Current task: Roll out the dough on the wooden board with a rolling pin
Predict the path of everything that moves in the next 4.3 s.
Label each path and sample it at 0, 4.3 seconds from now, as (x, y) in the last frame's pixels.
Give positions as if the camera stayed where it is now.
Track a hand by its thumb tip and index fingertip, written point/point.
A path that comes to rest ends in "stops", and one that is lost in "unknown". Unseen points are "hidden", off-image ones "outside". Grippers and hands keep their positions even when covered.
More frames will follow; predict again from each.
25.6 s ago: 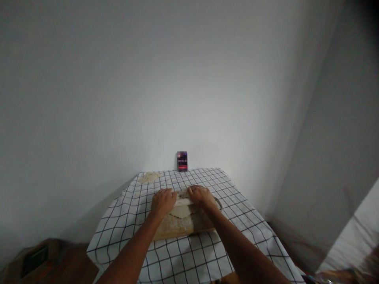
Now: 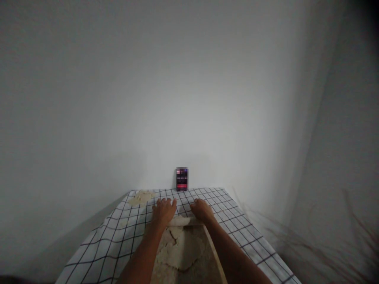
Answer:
pale rolling pin: (184, 222) (181, 242)
left hand: (175, 201)/(171, 203) (169, 237)/(167, 237)
right hand: (193, 205)/(194, 205) (196, 237)/(193, 238)

